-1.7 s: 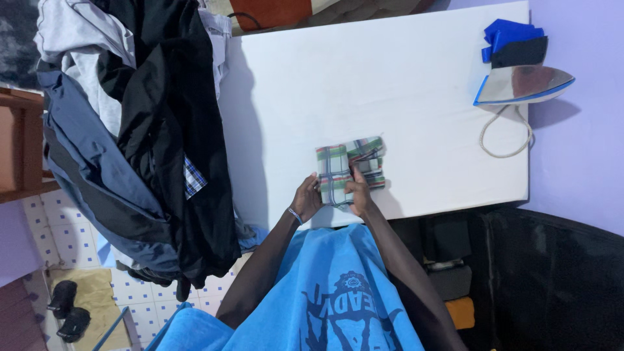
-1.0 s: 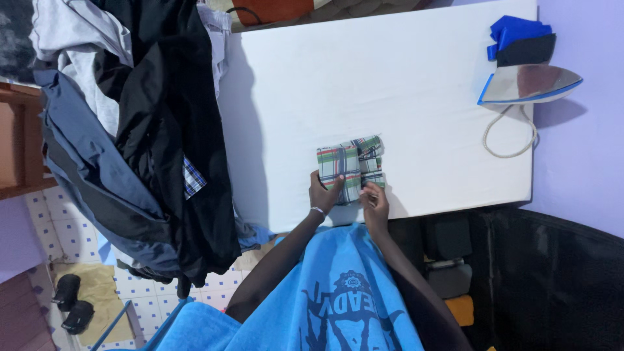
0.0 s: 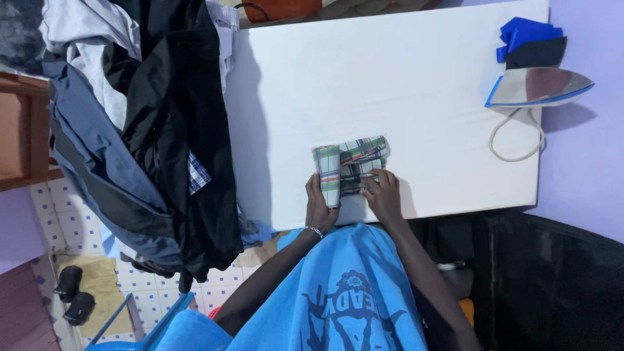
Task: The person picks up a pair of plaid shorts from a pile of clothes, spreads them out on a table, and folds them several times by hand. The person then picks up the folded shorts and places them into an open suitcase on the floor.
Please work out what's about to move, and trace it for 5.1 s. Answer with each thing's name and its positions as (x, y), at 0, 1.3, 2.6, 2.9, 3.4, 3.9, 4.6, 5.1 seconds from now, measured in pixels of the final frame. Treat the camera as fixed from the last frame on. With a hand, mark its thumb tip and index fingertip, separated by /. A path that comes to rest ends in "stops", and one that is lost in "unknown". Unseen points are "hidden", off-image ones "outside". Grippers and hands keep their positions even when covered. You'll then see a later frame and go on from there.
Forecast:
green and white plaid shorts: (349, 169) (350, 169) (352, 162) (353, 160) (354, 161) (357, 167) (350, 174) (331, 186)
left hand: (335, 201)/(313, 172) (350, 199)/(339, 171) (359, 177)/(358, 152) (359, 178)/(356, 150) (358, 175)/(355, 149) (352, 173)/(354, 155) (316, 177)/(330, 172) (315, 174)/(325, 165)
right hand: (362, 193)/(364, 181) (360, 158)/(362, 159) (327, 174)/(333, 151) (326, 171)/(333, 146) (326, 172)/(332, 146) (339, 195)/(349, 173) (327, 197)/(351, 168) (336, 194)/(336, 173)

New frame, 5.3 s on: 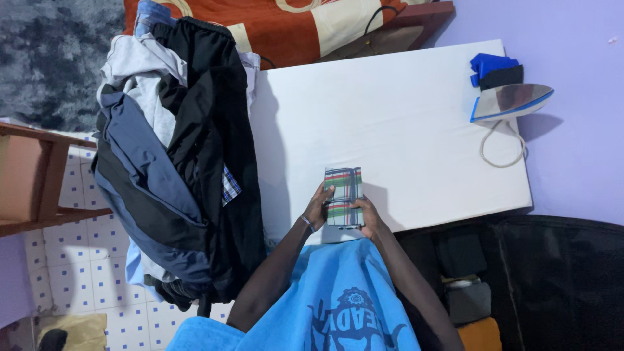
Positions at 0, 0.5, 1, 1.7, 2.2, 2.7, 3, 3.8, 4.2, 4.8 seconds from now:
green and white plaid shorts: (343, 198) (344, 200) (337, 213) (358, 233) (391, 266) (399, 277) (406, 285) (415, 274) (407, 271) (417, 263)
left hand: (333, 187)/(336, 179) (342, 199)/(338, 185) (341, 212)/(347, 194) (365, 235)/(366, 207) (380, 253)/(374, 243) (390, 243)/(380, 245) (401, 245)/(390, 250) (417, 263)/(402, 257) (407, 256)/(387, 241) (410, 249)/(400, 239)
right hand: (352, 205)/(345, 193) (347, 211)/(347, 195) (337, 210)/(343, 182) (363, 229)/(368, 211) (410, 259)/(402, 254) (427, 279)/(419, 284) (438, 296)/(426, 297) (436, 293)/(423, 290) (420, 282)/(405, 283) (431, 274)/(422, 273)

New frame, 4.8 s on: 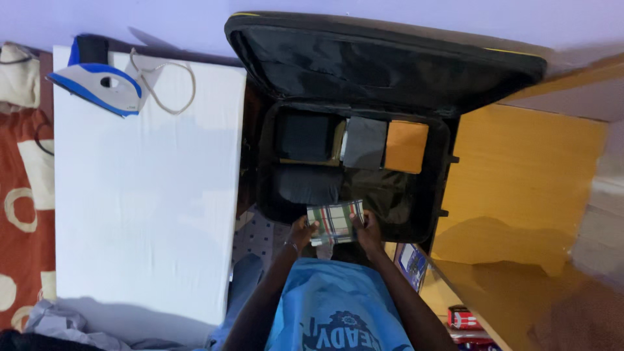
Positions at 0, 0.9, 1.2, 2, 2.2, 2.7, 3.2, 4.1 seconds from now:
green and white plaid shorts: (335, 222) (303, 126) (299, 114) (303, 106) (305, 112) (309, 114) (292, 108) (292, 108)
left hand: (321, 219)/(316, 214) (294, 137)/(284, 135) (296, 132)/(287, 122) (314, 134)/(311, 116) (316, 138)/(311, 119) (321, 140)/(315, 118) (318, 141)/(314, 121) (248, 171)/(255, 164)
right hand: (352, 214)/(355, 214) (319, 129)/(332, 126) (314, 131)/(320, 116) (306, 136)/(316, 118) (311, 141)/(317, 124) (313, 153)/(320, 131) (318, 148)/(319, 122) (337, 165)/(335, 160)

